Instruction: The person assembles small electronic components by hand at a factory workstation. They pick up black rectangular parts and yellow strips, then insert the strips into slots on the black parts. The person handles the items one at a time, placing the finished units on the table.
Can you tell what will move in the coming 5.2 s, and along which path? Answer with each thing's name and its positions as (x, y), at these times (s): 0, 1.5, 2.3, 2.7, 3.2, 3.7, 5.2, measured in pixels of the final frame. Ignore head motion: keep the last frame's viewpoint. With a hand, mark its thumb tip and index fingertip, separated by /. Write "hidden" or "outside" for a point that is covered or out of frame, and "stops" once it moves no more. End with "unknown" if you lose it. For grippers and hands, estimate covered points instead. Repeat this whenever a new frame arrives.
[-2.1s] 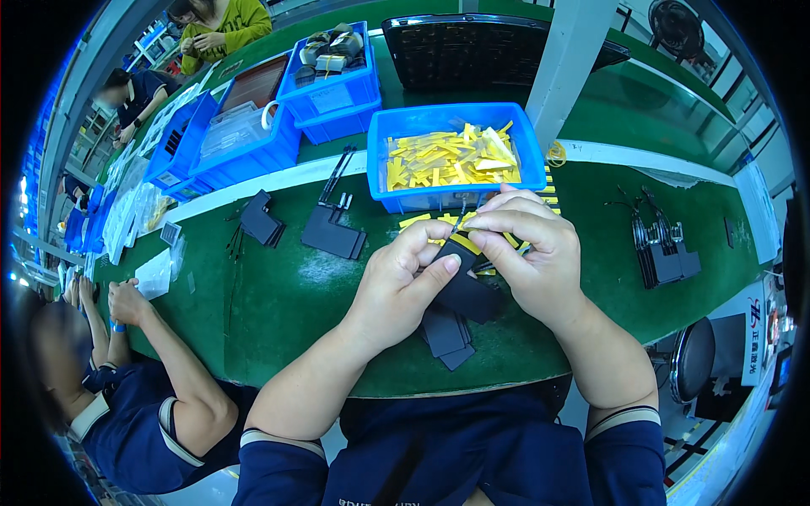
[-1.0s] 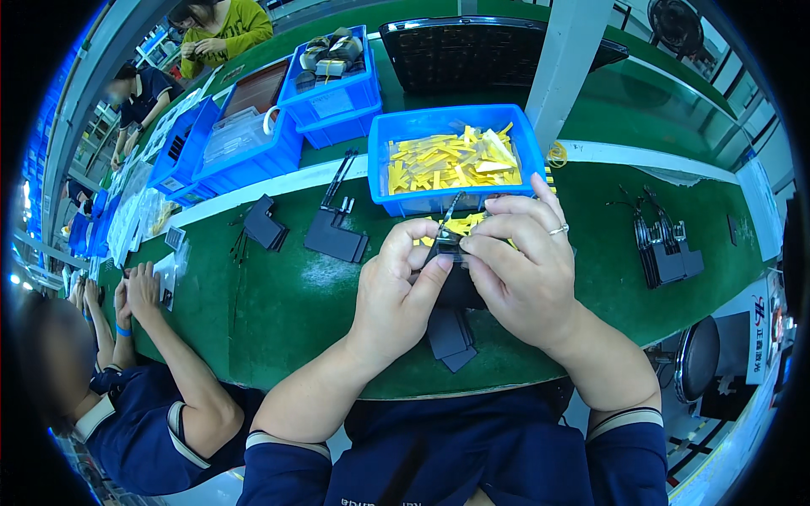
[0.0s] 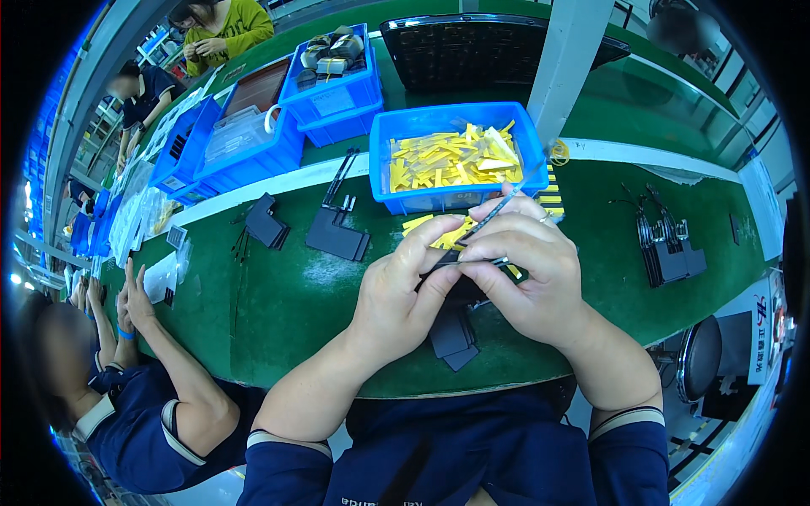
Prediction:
black L-shaped part with wires: (453, 268) (459, 273) (458, 272) (467, 286) (461, 284) (326, 207) (331, 230)
black L-shaped part with wires: (451, 328) (451, 328) (451, 328) (451, 328) (451, 328) (451, 328) (452, 303)
left hand: (456, 269)/(452, 219) (440, 260)/(424, 233) (440, 260)/(423, 233) (452, 265)/(437, 233) (444, 258)/(437, 227) (311, 203)/(297, 187) (452, 308)/(448, 281)
right hand: (467, 267)/(475, 260) (494, 219)/(493, 198) (488, 224)/(484, 220) (487, 237)/(486, 233) (483, 243)/(473, 227) (490, 224)/(477, 179) (484, 234)/(477, 219)

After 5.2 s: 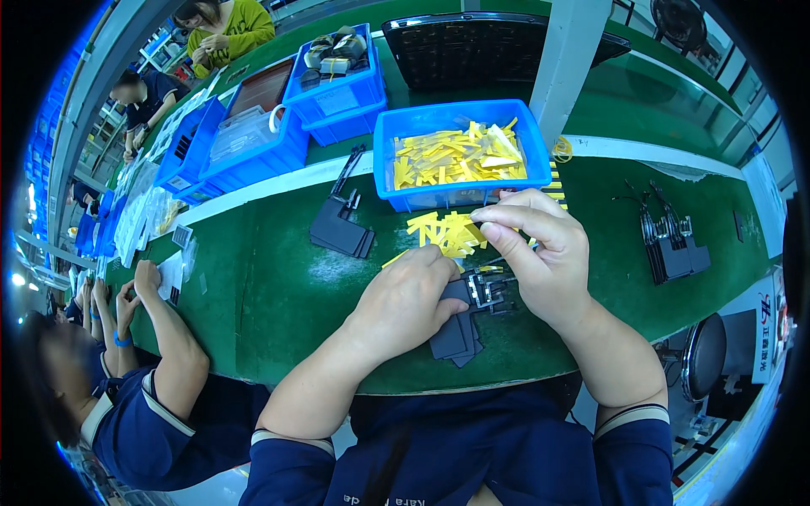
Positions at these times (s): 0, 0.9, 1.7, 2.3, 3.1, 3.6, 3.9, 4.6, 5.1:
black L-shaped part with wires: (456, 299) (460, 292) (463, 289) (459, 281) (452, 267) (454, 269) (457, 272) (451, 266) (458, 275)
yellow strip: hidden (467, 254) (465, 253) (452, 241) (449, 236) (447, 233) (451, 234) (465, 233) hidden
left hand: (456, 305)/(452, 277) (453, 267)/(459, 245) (460, 269)/(454, 245) (448, 257)/(437, 233) (455, 268)/(442, 227) (441, 251)/(426, 228) (440, 254)/(427, 224) (435, 249)/(425, 220) (444, 256)/(438, 228)
right hand: (488, 230)/(480, 215) (476, 248)/(475, 238) (471, 250)/(479, 243) (480, 249)/(482, 240) (467, 264)/(474, 255) (485, 243)/(489, 234) (483, 236)/(483, 234) (482, 246)/(489, 247) (488, 220)/(485, 206)

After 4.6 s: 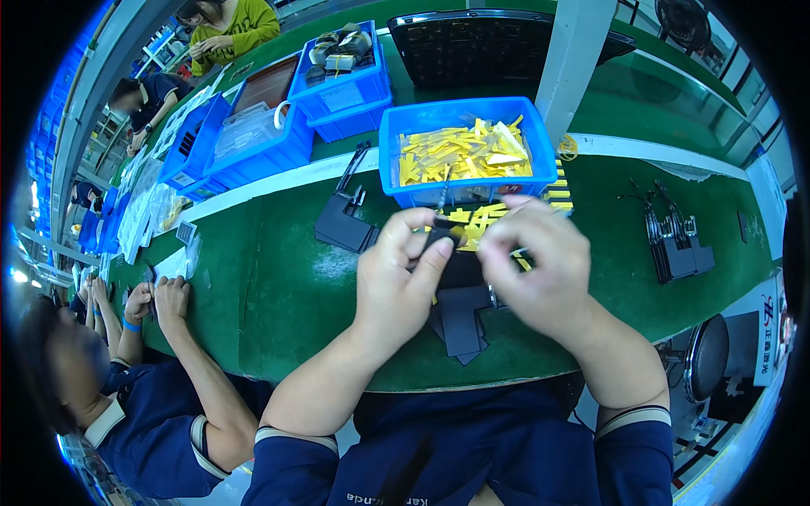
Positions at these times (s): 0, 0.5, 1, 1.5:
black L-shaped part with wires: (457, 262) (463, 271) (462, 269) (467, 276)
left hand: (441, 245)/(431, 216) (449, 253)/(444, 224) (445, 248)/(443, 221) (451, 249)/(451, 224)
right hand: (488, 242)/(495, 243) (494, 216)/(491, 202) (494, 218)/(485, 212) (491, 228)/(493, 228)

